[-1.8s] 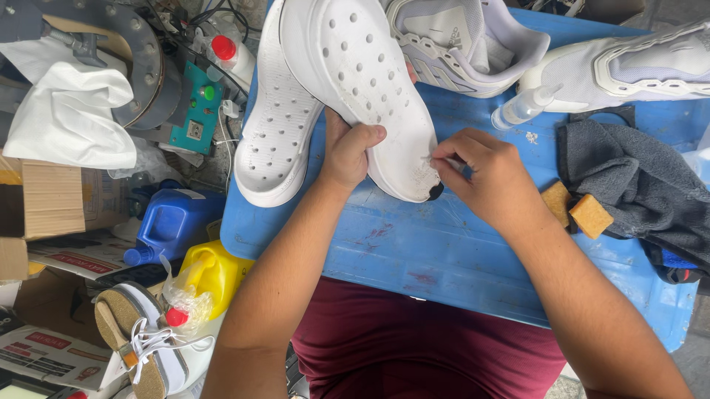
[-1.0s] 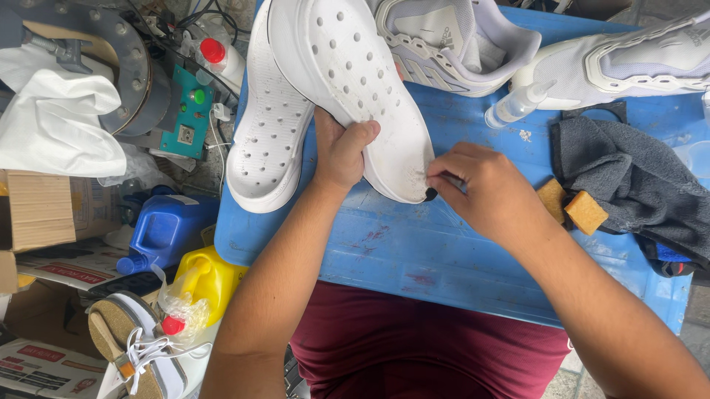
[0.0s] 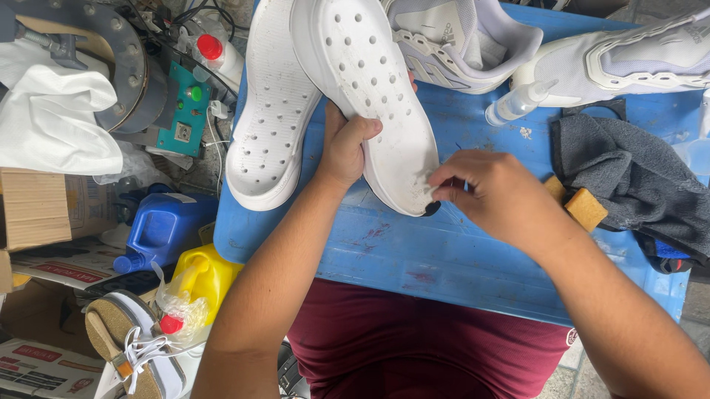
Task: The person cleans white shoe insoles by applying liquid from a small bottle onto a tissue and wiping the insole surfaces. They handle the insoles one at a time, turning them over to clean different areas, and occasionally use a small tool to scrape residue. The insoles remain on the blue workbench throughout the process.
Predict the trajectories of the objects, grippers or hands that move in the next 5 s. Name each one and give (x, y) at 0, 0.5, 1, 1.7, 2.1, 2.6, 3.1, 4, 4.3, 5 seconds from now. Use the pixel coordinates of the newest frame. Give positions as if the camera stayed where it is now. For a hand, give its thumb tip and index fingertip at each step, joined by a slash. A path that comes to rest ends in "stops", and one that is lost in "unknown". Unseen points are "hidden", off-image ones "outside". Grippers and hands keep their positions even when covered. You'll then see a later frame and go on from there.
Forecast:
white perforated shoe sole: (372, 98) (372, 97) (373, 99) (374, 99) (389, 110) (383, 186) (377, 203) stops
small crumpled white tissue: (428, 186) (425, 180) (424, 168) (442, 175) (454, 179) (486, 152) (486, 149) (479, 149) (468, 141) (457, 128)
left hand: (370, 128)/(399, 71) (368, 127)/(399, 70) (367, 126)/(399, 72) (368, 128)/(402, 77) (380, 128)/(378, 80) (376, 183)/(339, 153) (497, 167)/(504, 136) (474, 150)/(473, 142) (474, 148)/(477, 108) (452, 127)/(454, 116)
right hand: (437, 198)/(433, 184) (428, 186)/(429, 173) (428, 173)/(429, 163) (419, 196)/(419, 187) (459, 184)/(466, 176) (501, 162)/(501, 143) (507, 154)/(497, 151) (487, 163)/(498, 129) (490, 149)/(496, 130) (501, 105)/(549, 82)

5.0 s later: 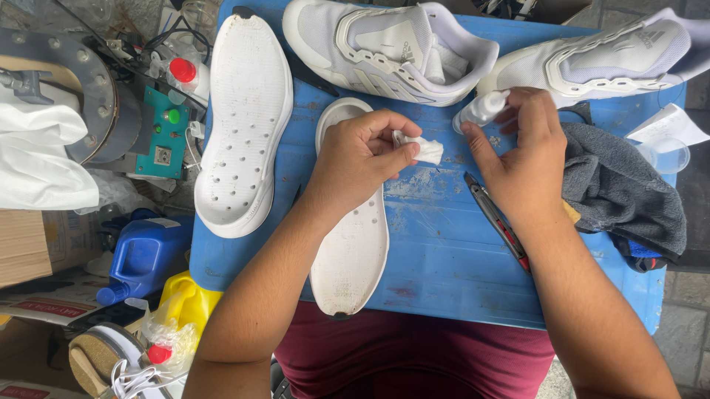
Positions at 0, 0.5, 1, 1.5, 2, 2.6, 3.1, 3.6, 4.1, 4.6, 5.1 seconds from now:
white perforated shoe sole: (351, 222) (351, 222) (351, 222) (351, 222) (351, 222) (351, 222) (351, 222) (356, 220) (360, 225) (366, 217) (349, 223)
small crumpled white tissue: (422, 149) (419, 147) (418, 143) (420, 138) (420, 142) (411, 136) (414, 160) (454, 188) (497, 204) (514, 192) (430, 177)
small clear plastic bottle: (479, 112) (477, 142) (479, 138) (485, 130) (496, 125) (490, 130) stops
left hand: (417, 148)/(418, 136) (413, 145)/(415, 136) (413, 141)/(416, 130) (414, 136)/(417, 125) (413, 135)/(417, 127) (402, 132)/(401, 110) (409, 166)/(395, 131) (375, 151)/(324, 101) (381, 171)/(353, 124) (319, 228)/(355, 164) (348, 279)/(227, 263)
right hand: (462, 123)/(503, 100) (482, 146)/(472, 126) (493, 141)/(479, 129) (499, 136)/(485, 120) (481, 142)/(518, 117) (484, 179)/(539, 153) (423, 174)/(426, 166) (472, 186)/(474, 186) (514, 199)/(513, 189) (534, 189)/(519, 179) (438, 192)/(438, 177)

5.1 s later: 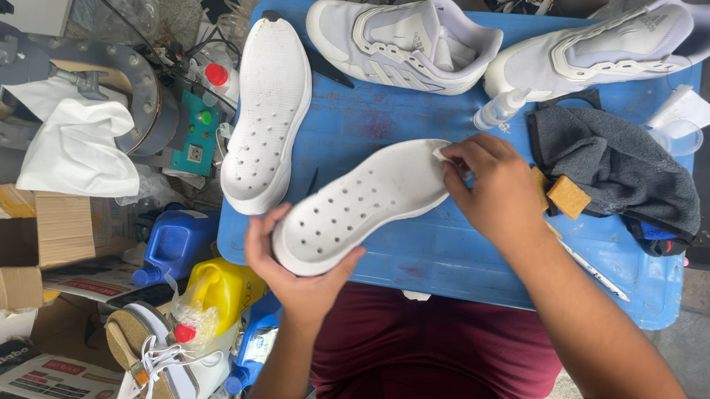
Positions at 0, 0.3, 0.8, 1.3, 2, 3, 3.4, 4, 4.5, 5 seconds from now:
white perforated shoe sole: (364, 202) (388, 228) (407, 239) stops
small crumpled white tissue: (442, 154) (429, 156) (422, 145) (432, 136) hidden hidden hidden hidden hidden hidden
left hand: (361, 249)/(252, 219) (386, 327)/(299, 235) (407, 190)/(395, 152) (409, 182)/(397, 146) (409, 180)/(399, 139) (410, 183)/(400, 142) (413, 182)/(403, 139) (411, 182)/(401, 140) (411, 183)/(401, 144) (410, 183)/(398, 145)
right hand: (449, 169)/(449, 154) (440, 163)/(437, 154) (429, 159)/(428, 149) (440, 149)/(442, 142) (416, 155)/(416, 144) (413, 176)/(411, 153) (427, 162)/(422, 143) (425, 155)/(424, 145) (431, 163)/(427, 146) (420, 177)/(419, 167)

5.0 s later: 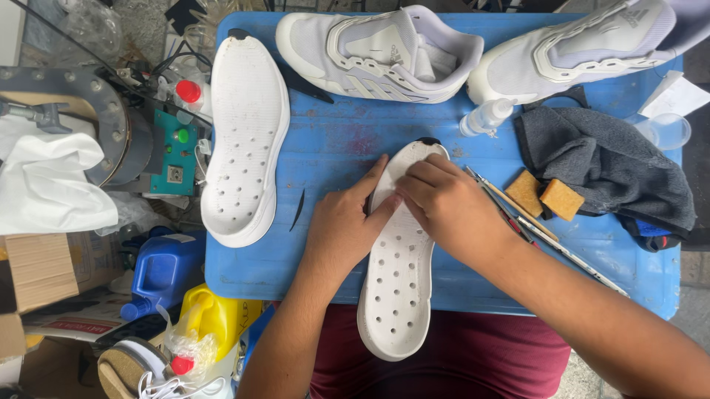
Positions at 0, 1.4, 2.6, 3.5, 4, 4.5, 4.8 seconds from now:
white perforated shoe sole: (401, 249) (398, 251) (399, 248) (394, 233) (391, 230) (391, 235) (389, 237)
left hand: (399, 201)/(383, 160) (399, 204)/(385, 159) (394, 201)/(381, 165) (390, 185)/(363, 143) (414, 131)/(416, 124) (420, 135)/(413, 129) (421, 138)/(420, 131)
right hand: (409, 194)/(407, 184) (418, 172)/(420, 165) (426, 195)/(430, 193) (495, 172)/(510, 171) (496, 176)/(507, 165) (493, 177)/(501, 168) (490, 177)/(495, 169)

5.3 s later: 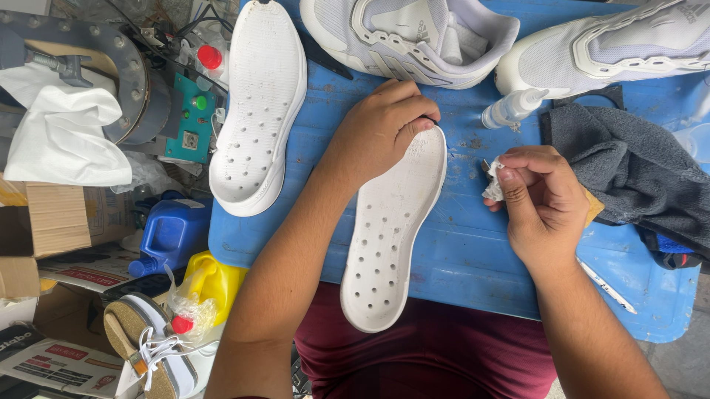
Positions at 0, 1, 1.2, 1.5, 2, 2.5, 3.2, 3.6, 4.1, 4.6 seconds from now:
white perforated shoe sole: (389, 224) (388, 222) (388, 222) (385, 215) (380, 197) (364, 205) (364, 188) (368, 196) (363, 192) (363, 198)
small crumpled white tissue: (494, 181) (474, 189) (475, 188) (473, 190) (463, 194) (403, 198) hidden hidden (308, 259) (281, 267)
left hand: (434, 124)/(432, 119) (424, 114)/(423, 115) (416, 114)/(416, 112) (407, 99)/(408, 101) (344, 209)/(337, 201) (343, 295)/(295, 212) (321, 278)/(270, 186) (321, 274)/(274, 184) stops
right hand: (502, 171)/(506, 163) (480, 178)/(481, 173) (481, 179)/(482, 172) (479, 181)/(480, 174) (466, 188)/(466, 180) (415, 207)/(406, 192) (341, 242)/(331, 233) (285, 240)/(286, 229) (321, 265)/(316, 257) (288, 269)/(287, 257)

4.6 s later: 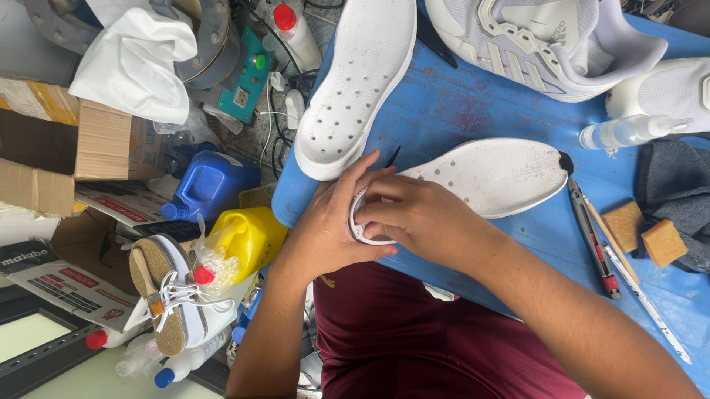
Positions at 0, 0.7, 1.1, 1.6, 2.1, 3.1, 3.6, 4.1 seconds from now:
white perforated shoe sole: (466, 181) (456, 179) (440, 175) (487, 191) stops
small crumpled white tissue: (361, 232) (434, 195) (479, 172) (513, 195) hidden hidden hidden hidden
left hand: (392, 253)/(376, 152) (401, 253)/(370, 156) (429, 271)/(363, 175) (516, 212)/(523, 175) (333, 193)/(335, 155) (631, 9)/outside (587, 126)/(585, 123) (556, 152)/(572, 136)
right hand: (367, 235)/(368, 224) (465, 188)/(470, 176) (483, 181)/(486, 168) (521, 204)/(522, 188) (593, 148)/(679, 121) (582, 157)/(690, 114) (555, 183)/(631, 143) (602, 168)/(614, 160)

